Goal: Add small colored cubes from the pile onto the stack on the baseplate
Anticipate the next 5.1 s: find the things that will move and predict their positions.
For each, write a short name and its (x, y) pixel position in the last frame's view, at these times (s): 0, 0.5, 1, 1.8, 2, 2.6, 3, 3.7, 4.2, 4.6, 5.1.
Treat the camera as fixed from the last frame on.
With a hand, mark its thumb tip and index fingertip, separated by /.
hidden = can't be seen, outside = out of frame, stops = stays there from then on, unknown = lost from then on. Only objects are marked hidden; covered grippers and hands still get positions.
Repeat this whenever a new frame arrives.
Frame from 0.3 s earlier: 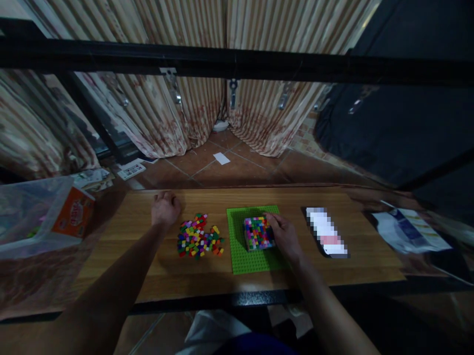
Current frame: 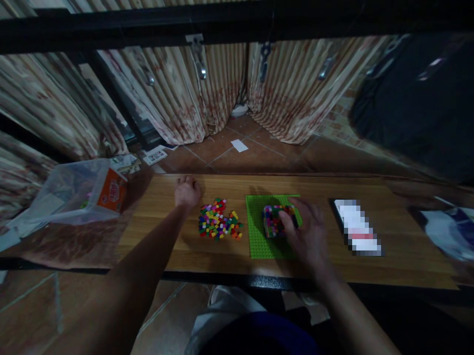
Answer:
orange cube: hidden hidden (238, 223) (305, 214) (301, 211) (296, 210) (295, 209) (294, 209) (293, 203) (293, 204) hidden
right hand: (281, 214)/(285, 201) (272, 227)/(262, 222) (242, 226)/(236, 225) (308, 218)/(302, 212) (306, 213)/(301, 208) (301, 209)/(303, 200) (300, 209)/(308, 194) (298, 209)/(307, 196) (295, 199)/(292, 199) (295, 202)/(292, 202) (287, 209)/(281, 205)

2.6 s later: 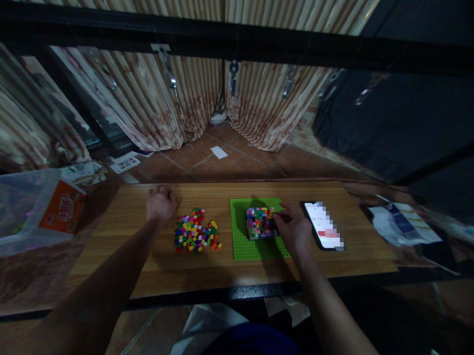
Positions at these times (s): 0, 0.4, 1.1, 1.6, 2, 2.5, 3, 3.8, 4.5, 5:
yellow-orange cube: hidden hidden hidden hidden hidden (210, 226) (211, 226) (277, 220) (270, 216) (271, 215)
right hand: (277, 215)/(278, 206) (276, 215)/(283, 200) (274, 215)/(282, 201) (271, 205)/(269, 205) (271, 208)/(269, 208) (263, 216)/(258, 212) (214, 237)/(209, 240) (279, 222)/(277, 220) (270, 215)/(271, 212) (270, 216)/(272, 210)

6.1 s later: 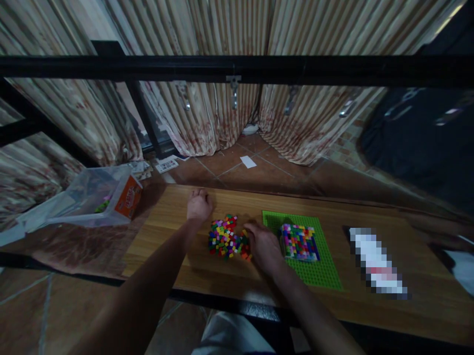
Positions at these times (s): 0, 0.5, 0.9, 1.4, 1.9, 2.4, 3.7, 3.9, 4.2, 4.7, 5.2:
yellow cube: (245, 232) (244, 233) (280, 239) (320, 240) (312, 234) stops
right hand: (249, 232)/(240, 229) (246, 236)/(241, 236) (282, 242)/(275, 237) (323, 242)/(318, 239) (316, 238)/(310, 236) (315, 237)/(313, 231) (316, 247)/(311, 241) (267, 262)/(254, 258) (252, 257)/(244, 258) (255, 256)/(247, 255) (251, 252)/(246, 258)

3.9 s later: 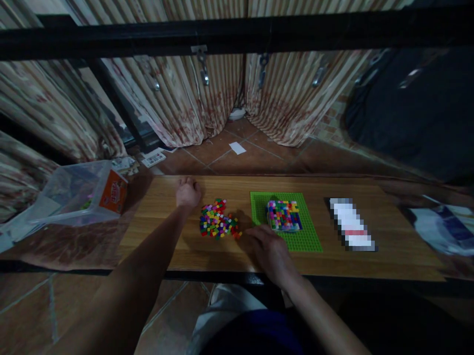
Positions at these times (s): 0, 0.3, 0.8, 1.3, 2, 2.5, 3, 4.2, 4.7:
yellow-orange cube: (241, 233) (241, 233) (241, 232) (239, 229) (240, 227) (276, 221) (299, 213) stops
right hand: (254, 236)/(242, 234) (242, 235)/(235, 237) (244, 233)/(238, 234) (240, 231)/(237, 236) (244, 230)/(238, 228) (282, 228)/(275, 224) (302, 213)/(300, 211) (297, 211)/(303, 199) (306, 222)/(307, 214)

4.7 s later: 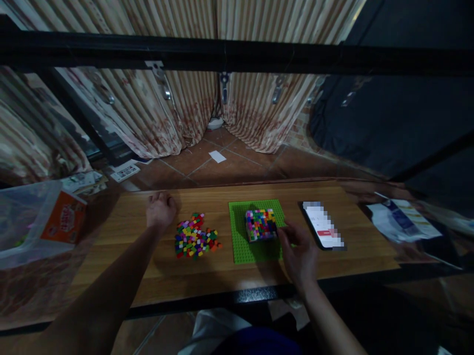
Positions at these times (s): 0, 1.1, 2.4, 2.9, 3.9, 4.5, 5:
red cube: hidden hidden hidden hidden (196, 220) (204, 224) (206, 223)
right hand: (281, 231)/(283, 222) (225, 252)/(219, 254) (212, 220)/(204, 217) (207, 221)/(204, 226) (198, 221)/(194, 221) (207, 224)/(201, 226) (213, 226)/(207, 231)

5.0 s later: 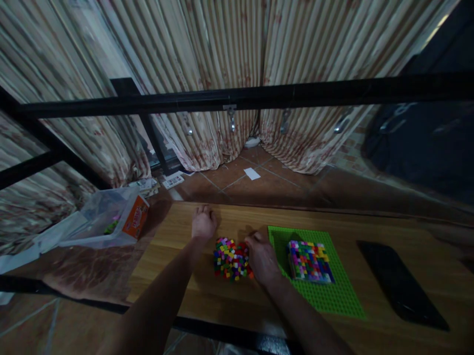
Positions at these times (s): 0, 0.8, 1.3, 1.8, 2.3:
red cube: (245, 243) (245, 243) (302, 285) (342, 292) (316, 248)
left hand: (213, 215)/(214, 212) (210, 214)/(212, 212) (217, 210)/(216, 206) (297, 289)/(295, 271) (297, 285)/(293, 263)
right hand: (252, 247)/(246, 252) (252, 250)/(242, 249) (305, 296)/(296, 290) (351, 298)/(337, 289) (322, 251)/(311, 248)

